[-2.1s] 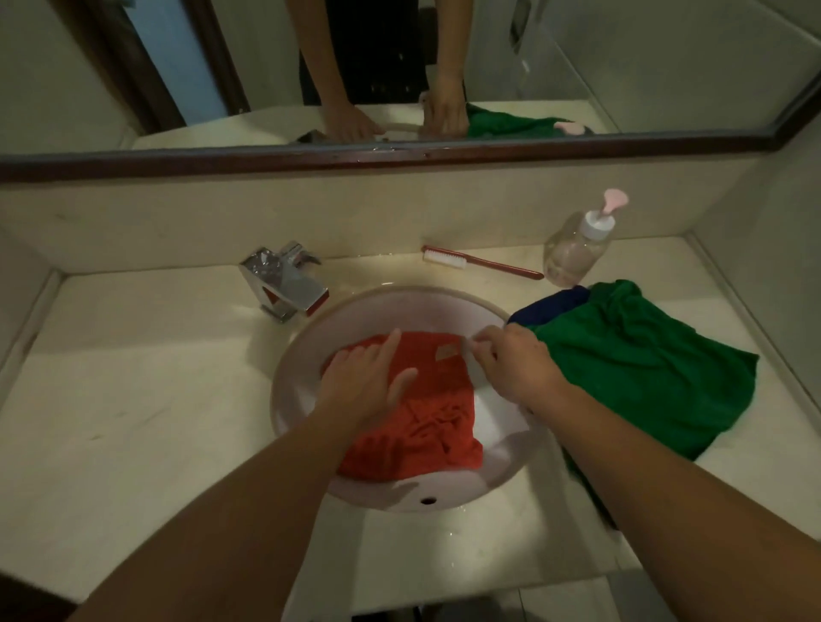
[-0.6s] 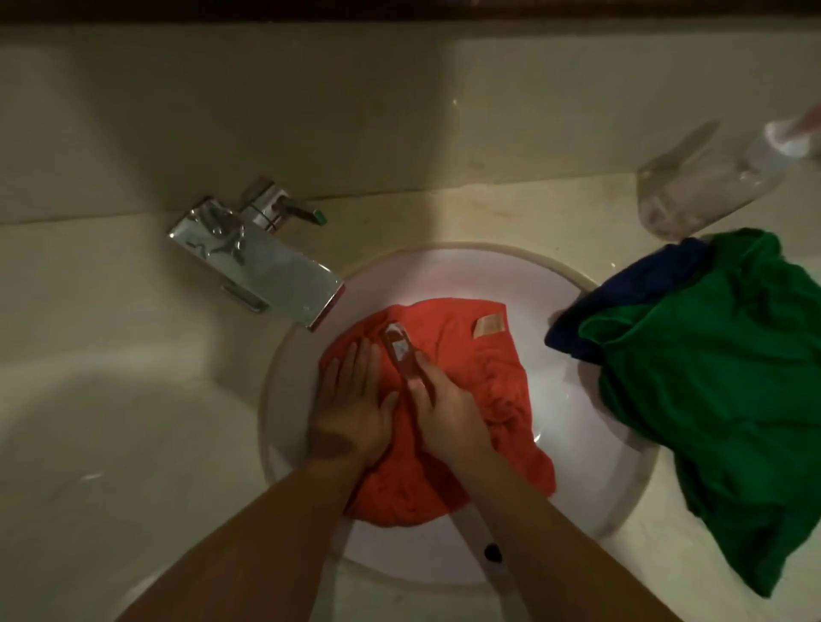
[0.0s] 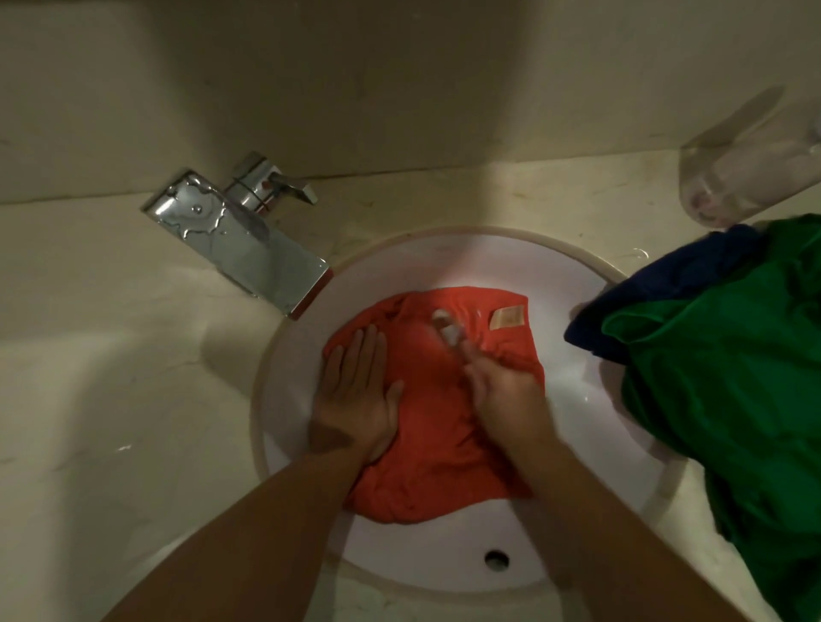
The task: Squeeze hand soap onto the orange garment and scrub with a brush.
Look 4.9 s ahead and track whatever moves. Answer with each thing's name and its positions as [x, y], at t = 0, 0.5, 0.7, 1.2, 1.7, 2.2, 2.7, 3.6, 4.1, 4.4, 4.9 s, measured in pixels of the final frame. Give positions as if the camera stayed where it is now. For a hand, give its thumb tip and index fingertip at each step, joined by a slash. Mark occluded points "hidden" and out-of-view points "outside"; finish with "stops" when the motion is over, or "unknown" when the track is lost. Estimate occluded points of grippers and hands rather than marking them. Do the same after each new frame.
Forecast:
red scrub brush: [462, 346] [509, 349] [436, 367] [518, 388] [504, 379] [459, 414] [520, 434] [489, 440] [494, 495] [452, 482] [543, 472]
orange garment: [431, 403] [437, 401] [430, 400] [439, 396] [436, 394] [442, 397] [447, 393] stops
left hand: [391, 375]/[369, 334] [393, 375]/[370, 333] [392, 375]/[370, 333] [392, 378]/[371, 334] [393, 377]/[373, 333] [408, 384]/[384, 346] [411, 402]/[402, 359] [414, 412]/[403, 366] stops
right hand: [479, 363]/[472, 333] [521, 361]/[519, 337] [450, 382]/[441, 349] [522, 394]/[517, 365] [497, 398]/[491, 355] [473, 431]/[470, 404] [531, 450]/[520, 419] [481, 458]/[469, 421] [499, 497]/[487, 455] [469, 516]/[453, 463] [535, 497]/[525, 459]

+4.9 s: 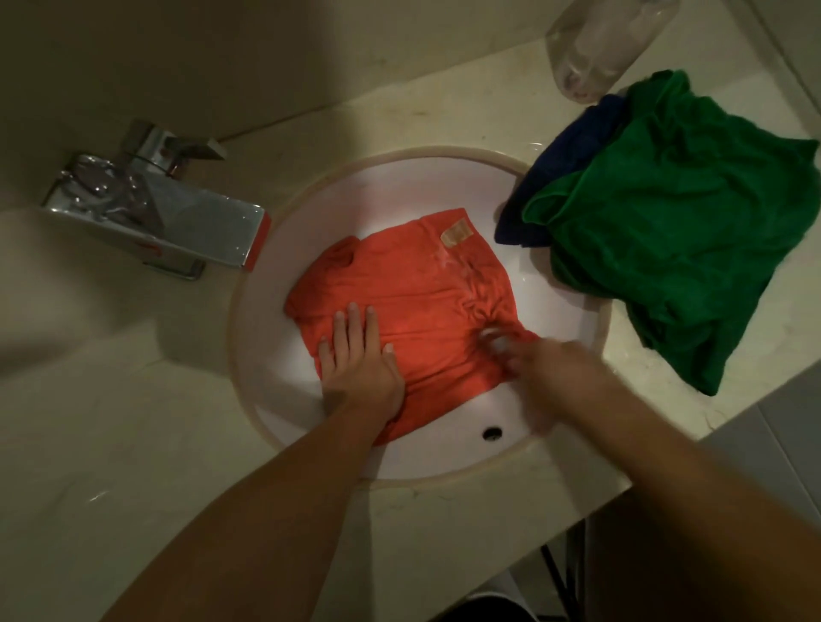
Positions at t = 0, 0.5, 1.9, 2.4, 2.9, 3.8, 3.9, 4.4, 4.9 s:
red scrub brush: [507, 348] [431, 286] [400, 263] [414, 293] [477, 277] [454, 286] [449, 283] [446, 92] [472, 86]
orange garment: [410, 321] [409, 327] [410, 328] [417, 326] [417, 325] [415, 325] [417, 325] [432, 322] [434, 324]
left hand: [383, 348]/[362, 312] [364, 314]/[342, 278] [367, 305]/[348, 274] [364, 304]/[346, 275] [363, 304]/[345, 276] [370, 299]/[349, 276] [371, 301]/[350, 277] [374, 302]/[353, 278] [380, 301]/[355, 275]
right hand: [507, 374]/[490, 350] [459, 289]/[449, 270] [414, 282]/[400, 265] [431, 297]/[424, 283] [487, 288]/[481, 279] [458, 290]/[457, 273] [456, 287]/[458, 273] [442, 92]/[434, 76] [450, 128]/[447, 114]

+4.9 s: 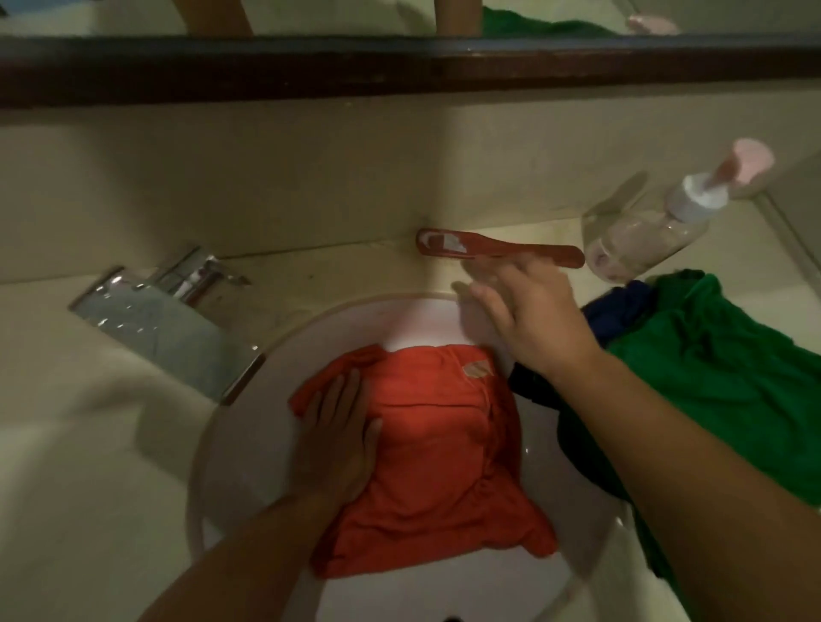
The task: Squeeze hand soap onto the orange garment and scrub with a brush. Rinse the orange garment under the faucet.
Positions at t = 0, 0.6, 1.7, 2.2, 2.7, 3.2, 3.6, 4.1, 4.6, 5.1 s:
orange garment: [426, 459] [404, 503] [404, 503] [421, 454] [408, 465] [352, 457] [353, 469] [343, 482] stops
left hand: [375, 422]/[358, 387] [253, 464]/[262, 388] [332, 468]/[343, 388] [377, 445]/[329, 406] [395, 432]/[330, 415] [298, 418]/[293, 409] [305, 388]/[293, 383] [295, 397]/[281, 382] [294, 401]/[276, 385] [285, 402]/[271, 388]
right hand: [470, 289]/[474, 270] [238, 265]/[251, 240] [384, 378]/[389, 338] [446, 418]/[479, 375] [416, 422]/[424, 405] [336, 420]/[351, 361] [316, 414]/[335, 352] [292, 425]/[309, 360] [300, 428]/[314, 361] [294, 420]/[303, 342]

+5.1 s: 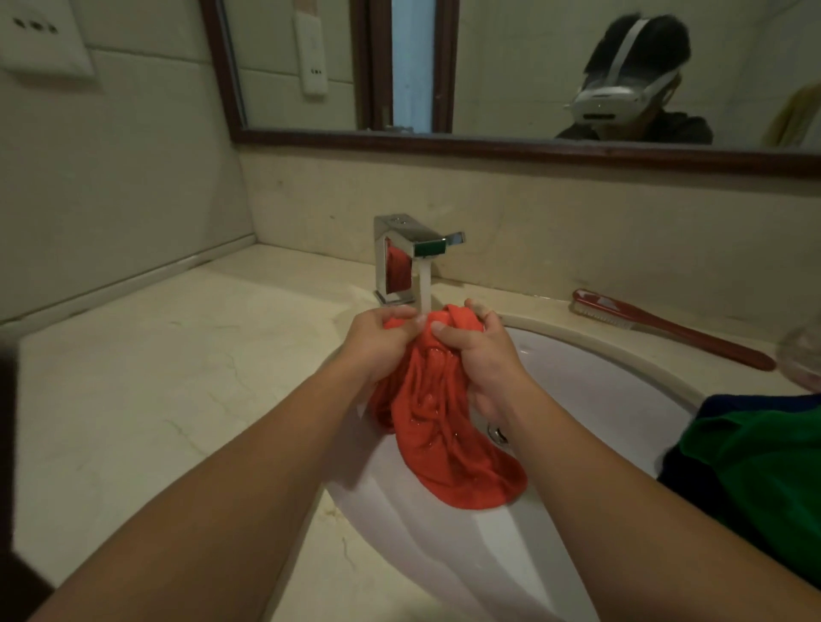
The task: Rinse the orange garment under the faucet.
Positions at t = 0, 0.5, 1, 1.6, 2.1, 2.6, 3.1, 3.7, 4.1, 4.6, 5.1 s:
orange garment: [436, 410] [432, 401] [438, 404] [433, 396] [436, 403] [429, 376] [420, 372] [438, 356] [426, 387] [430, 348] [412, 353]
left hand: [431, 313]/[425, 314] [439, 315]/[421, 285] [419, 314]/[426, 310] [426, 305]/[413, 284] [436, 305]/[442, 299] [433, 300]/[406, 292] [412, 286]/[384, 288] [429, 281]/[391, 288] [424, 284]/[401, 273] [435, 284]/[388, 267] [402, 275]/[362, 283]
right hand: [429, 330]/[459, 301] [426, 330]/[442, 310] [424, 321]/[424, 295] [425, 329]/[432, 283] [426, 320]/[424, 311] [427, 293]/[429, 274] [430, 298]/[437, 305] [472, 273]/[476, 292] [417, 319]/[420, 314] [422, 291]/[433, 300] [420, 292]/[436, 277]

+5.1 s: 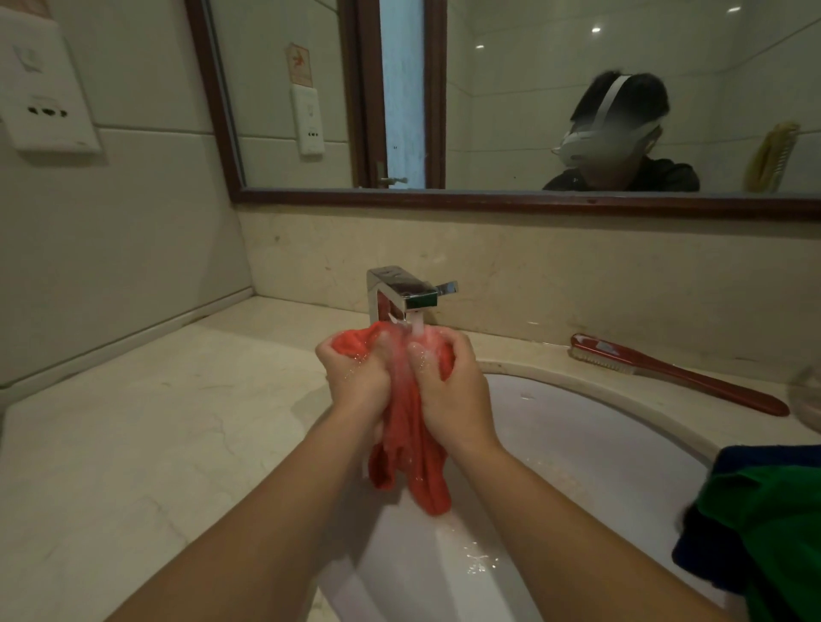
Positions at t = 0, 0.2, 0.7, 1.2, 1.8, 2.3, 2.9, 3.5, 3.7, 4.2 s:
orange garment: [405, 413] [408, 417] [419, 415] [422, 403] [421, 403] [401, 416] [438, 403] [446, 409] [450, 405] [420, 414]
left hand: [395, 328]/[356, 337] [411, 325]/[379, 346] [404, 329]/[380, 328] [396, 318]/[372, 324] [399, 319]/[383, 326] [395, 335]/[379, 333] [400, 314]/[406, 326] [396, 327]/[445, 345] [404, 333]/[434, 347] [405, 318]/[417, 337]
right hand: [413, 346]/[429, 329] [417, 345]/[440, 333] [417, 359]/[452, 338] [446, 335]/[469, 327] [437, 327]/[459, 338] [411, 346]/[421, 363] [481, 323]/[481, 320] [465, 335]/[490, 328] [493, 325]/[519, 325] [441, 341]/[452, 331]

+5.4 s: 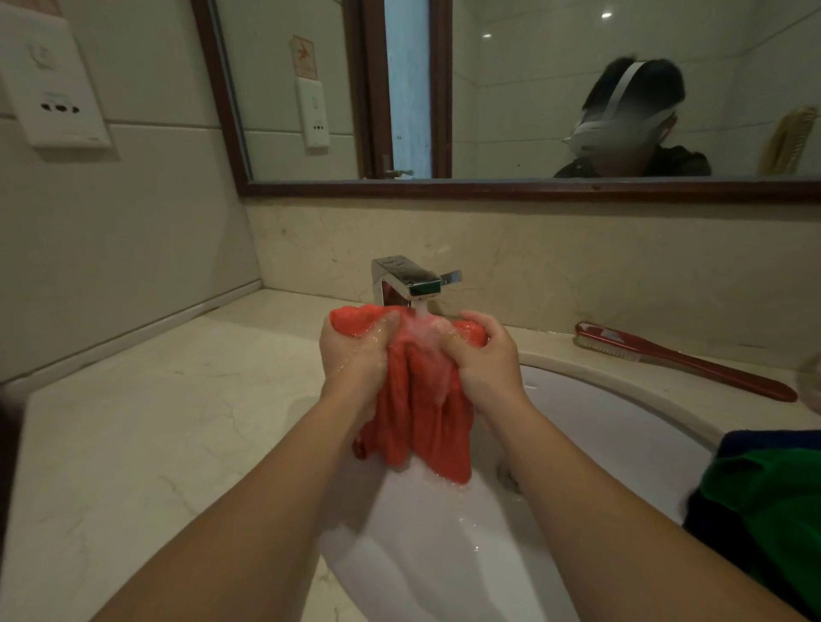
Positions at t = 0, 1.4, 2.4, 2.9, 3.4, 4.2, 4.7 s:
orange garment: [418, 387] [448, 397] [431, 395] [419, 404] [421, 405] [439, 403] [427, 399]
left hand: [400, 310]/[374, 316] [429, 323]/[432, 319] [415, 312]/[417, 326] [424, 346]/[403, 312] [416, 324]/[407, 309] [441, 333]/[424, 329] [435, 330]/[406, 318]
right hand: [438, 325]/[460, 313] [442, 324]/[452, 322] [449, 316]/[457, 307] [433, 323]/[450, 318] [428, 313]/[430, 315] [445, 330]/[458, 319] [441, 326]/[450, 316]

